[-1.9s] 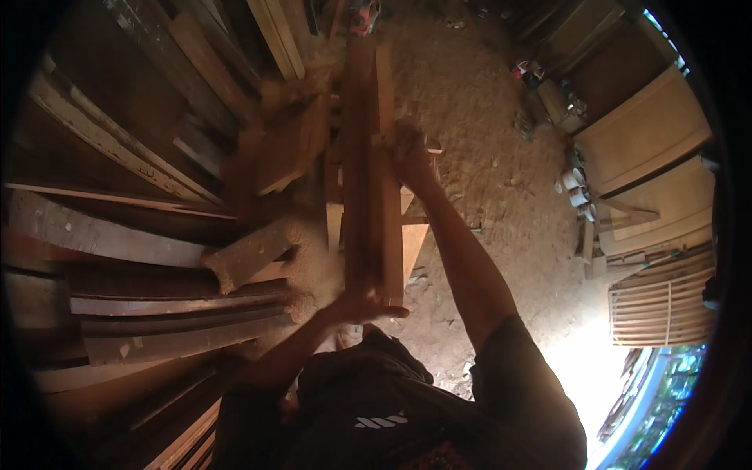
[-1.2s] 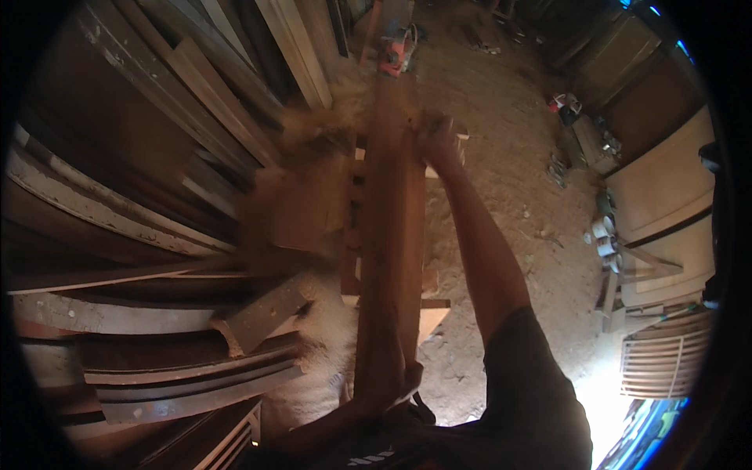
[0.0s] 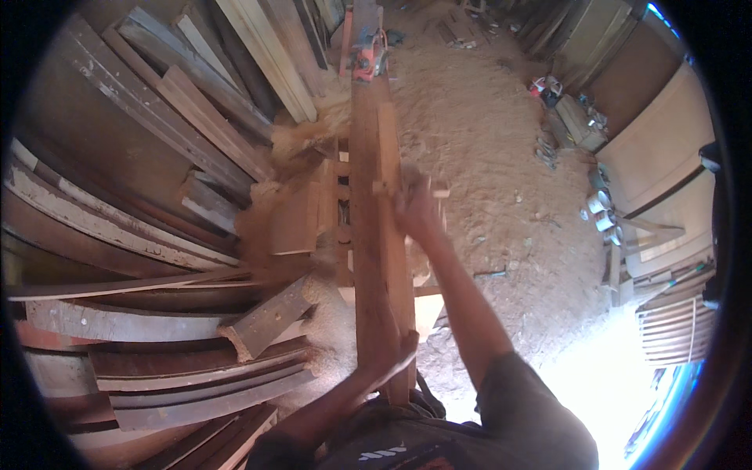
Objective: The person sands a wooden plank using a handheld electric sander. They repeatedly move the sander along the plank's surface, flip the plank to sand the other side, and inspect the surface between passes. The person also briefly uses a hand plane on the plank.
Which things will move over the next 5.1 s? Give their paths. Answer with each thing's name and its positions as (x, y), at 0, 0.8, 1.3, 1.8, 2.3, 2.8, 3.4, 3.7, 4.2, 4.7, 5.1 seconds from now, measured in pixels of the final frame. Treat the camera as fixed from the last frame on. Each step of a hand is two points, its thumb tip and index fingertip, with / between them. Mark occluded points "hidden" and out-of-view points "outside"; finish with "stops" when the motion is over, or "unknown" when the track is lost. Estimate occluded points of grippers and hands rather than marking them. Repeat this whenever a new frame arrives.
wide wooden plank: (388, 241) (387, 289) (385, 294) (379, 278) (384, 252) (378, 239) (390, 243) (387, 242) (366, 232) (345, 232) (354, 223)
wooden hand plane with crossbar (marking gauge): (411, 188) (426, 368) (424, 348) (422, 310) (418, 238) (417, 127) (497, 411) (498, 400) (518, 322) (542, 329) (529, 292)
left hand: (409, 329)/(380, 290) (365, 370)/(399, 350) (355, 375)/(397, 346) (377, 383)/(395, 345) (411, 363)/(381, 333) (400, 373)/(367, 348) (386, 362)/(362, 332) (378, 355)/(355, 326) (348, 241)/(321, 217) (331, 235)/(298, 235) (344, 242)/(309, 250)
right hand: (393, 190)/(417, 176) (406, 372)/(435, 348) (408, 371)/(433, 350) (403, 322)/(434, 303) (395, 247)/(421, 226) (402, 131)/(428, 122) (484, 403)/(484, 396) (489, 398)/(484, 392) (509, 333)/(503, 322) (532, 332)/(527, 322) (522, 297)/(516, 294)

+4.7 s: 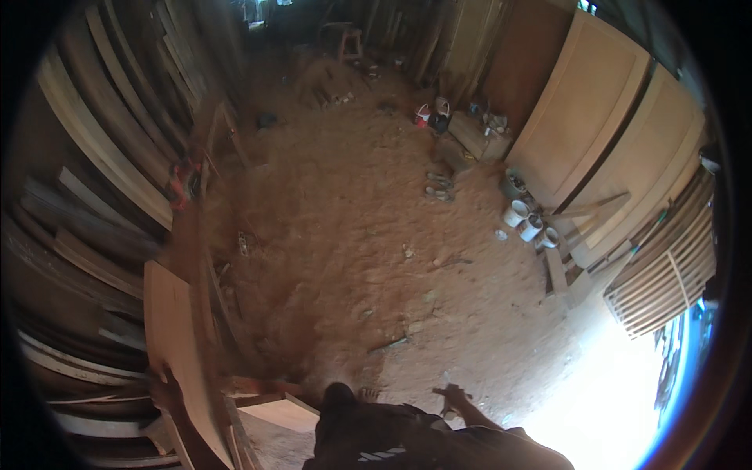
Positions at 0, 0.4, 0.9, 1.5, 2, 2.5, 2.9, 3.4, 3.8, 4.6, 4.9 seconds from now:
wide wooden plank: (179, 358) (177, 353) (180, 350) (177, 312) (206, 322) (201, 320) (206, 313) (202, 299) (183, 298) (186, 371) (185, 375)
wooden hand plane with crossbar (marking gauge): (452, 394) (422, 362) (348, 271) (310, 233) (229, 177) (161, 237) (170, 256) (204, 263) (161, 251) (150, 235) (144, 239)
left hand: (164, 364)/(146, 365) (167, 371)/(149, 377) (178, 379)/(165, 401) (170, 312)/(161, 333) (185, 301)/(175, 316) (230, 284)/(236, 290) (222, 273)/(226, 275) (222, 254)/(233, 272) (180, 277)/(186, 314) (168, 365)/(196, 398) (163, 368)/(200, 405)
right hand: (439, 399)/(431, 391) (414, 369)/(405, 368) (344, 281)/(340, 268) (306, 235)/(308, 236) (222, 171)/(220, 172) (153, 225)/(155, 235) (163, 247)/(163, 259) (193, 254)/(200, 267) (154, 240)/(157, 254) (140, 226)/(145, 241) (134, 231)/(135, 248)

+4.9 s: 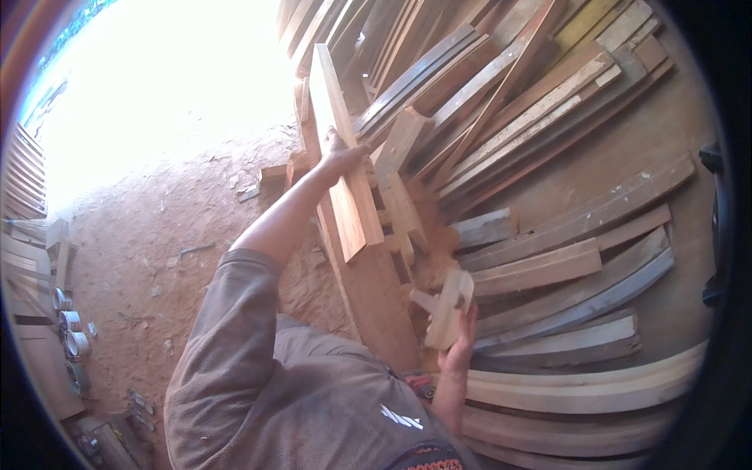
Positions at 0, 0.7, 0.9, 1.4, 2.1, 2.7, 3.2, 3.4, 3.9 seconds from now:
wide wooden plank: (344, 155) (341, 154) (341, 152) (345, 151) (341, 140) (337, 129) (334, 128) (333, 121) (341, 136)
wooden hand plane with crossbar (marking gauge): (448, 308) (379, 191) (387, 227) (366, 137) (346, 83) (346, 78) (332, 55) (333, 47) (352, 99)
left hand: (366, 148)/(328, 130) (364, 258)/(339, 212) (363, 259)/(339, 213) (376, 256)/(343, 203) (391, 236)/(342, 177) (365, 147)/(325, 114) (365, 154)/(326, 124) (368, 150)/(326, 118) (337, 115)/(330, 123)
right hand: (467, 309)/(462, 292) (369, 209)/(393, 187) (372, 221)/(398, 196) (354, 145)/(382, 128) (336, 89)/(361, 79) (334, 79)/(354, 71) (326, 60)/(344, 54) (324, 49)/(342, 44) (340, 103)/(364, 90)

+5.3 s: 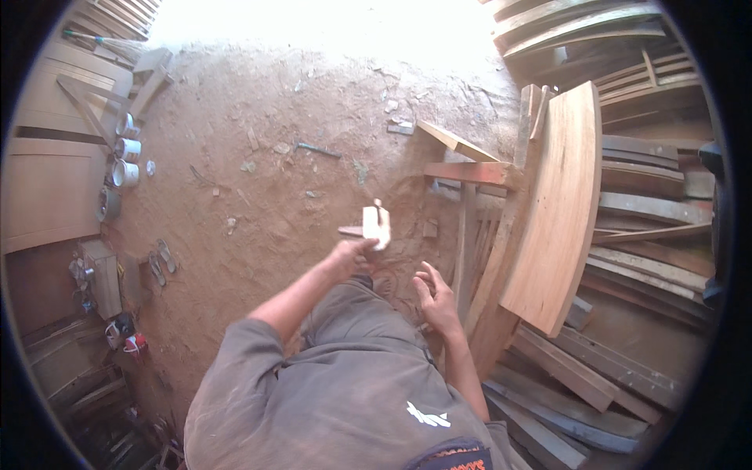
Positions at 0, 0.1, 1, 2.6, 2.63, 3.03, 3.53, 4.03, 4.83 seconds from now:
wide wooden plank: (557, 206) (557, 206) (549, 223) (588, 276) (588, 277) (524, 271) (521, 273) (520, 272) (519, 263)
wooden hand plane with crossbar (marking gauge): (374, 226) (352, 219) (346, 204) stops
red handheld electric sander: (455, 418) (455, 418) (455, 418) (455, 418) (455, 418) (455, 418) (455, 418) (444, 429) (519, 241)
left hand: (375, 237)/(375, 242) (355, 223)/(352, 230) (356, 253)/(354, 250) (560, 379)/(587, 346) (559, 380)/(586, 346) (477, 344)/(478, 292) (450, 331)/(468, 290) (449, 352)/(479, 341) (347, 281)/(342, 260)
right hand: (418, 281)/(426, 265) (425, 285)/(432, 272) (534, 306)/(543, 305) (622, 366)/(616, 346) (622, 366)/(616, 346) (516, 369)/(522, 356) (488, 390)/(501, 384) (452, 435)/(438, 431) (551, 233)/(527, 250)

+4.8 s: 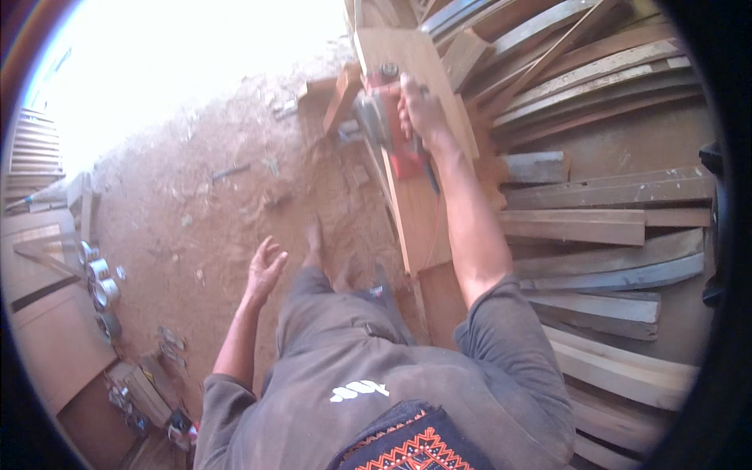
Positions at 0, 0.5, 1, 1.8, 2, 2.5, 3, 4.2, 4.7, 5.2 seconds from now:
red handheld electric sander: (390, 117) (435, 296) (439, 317) (415, 232) (423, 271) (435, 223) (424, 186) (411, 180) (368, 24) (398, 141)
left hand: (278, 255)/(268, 241) (445, 272)/(441, 253) (462, 286)/(448, 281) (246, 263)/(248, 262) (238, 294)/(240, 296) (223, 227)/(223, 226) (270, 267)/(274, 267) (275, 234)/(276, 237) (239, 204)/(243, 206) (260, 201)/(264, 205)
right hand: (410, 87)/(402, 119) (448, 301)/(437, 315) (449, 318)/(440, 320) (436, 230)/(428, 247) (443, 273)/(435, 294) (458, 212)/(450, 238) (436, 191)/(428, 215) (430, 201)/(424, 227) (378, 5)/(370, 25) (424, 176)/(415, 204)

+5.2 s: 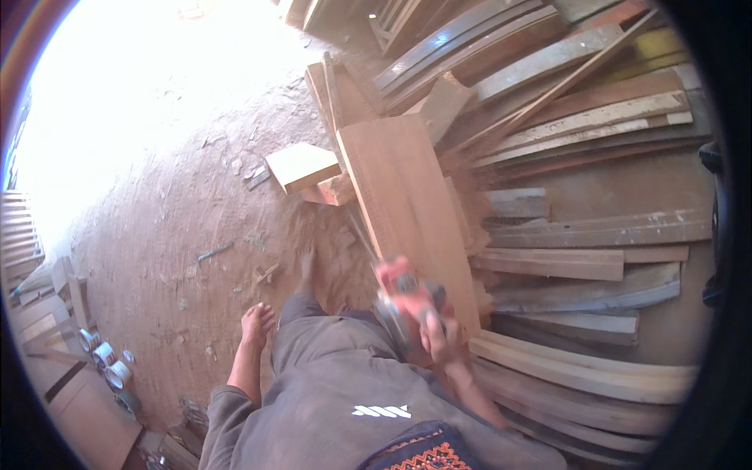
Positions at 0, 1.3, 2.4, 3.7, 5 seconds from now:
wide wooden plank: (408, 223) (401, 233) (405, 228) (414, 252) (414, 252)
red handheld electric sander: (410, 305) (424, 233) (435, 301) (417, 315) (377, 159)
left hand: (262, 303)/(265, 303) (371, 255)/(355, 223) (363, 244)/(352, 218) (275, 344)/(272, 341) (259, 306)/(258, 301)
right hand: (431, 313)/(423, 330) (444, 215)/(431, 231) (456, 306)/(448, 325) (445, 310)/(438, 331) (399, 121)/(389, 149)

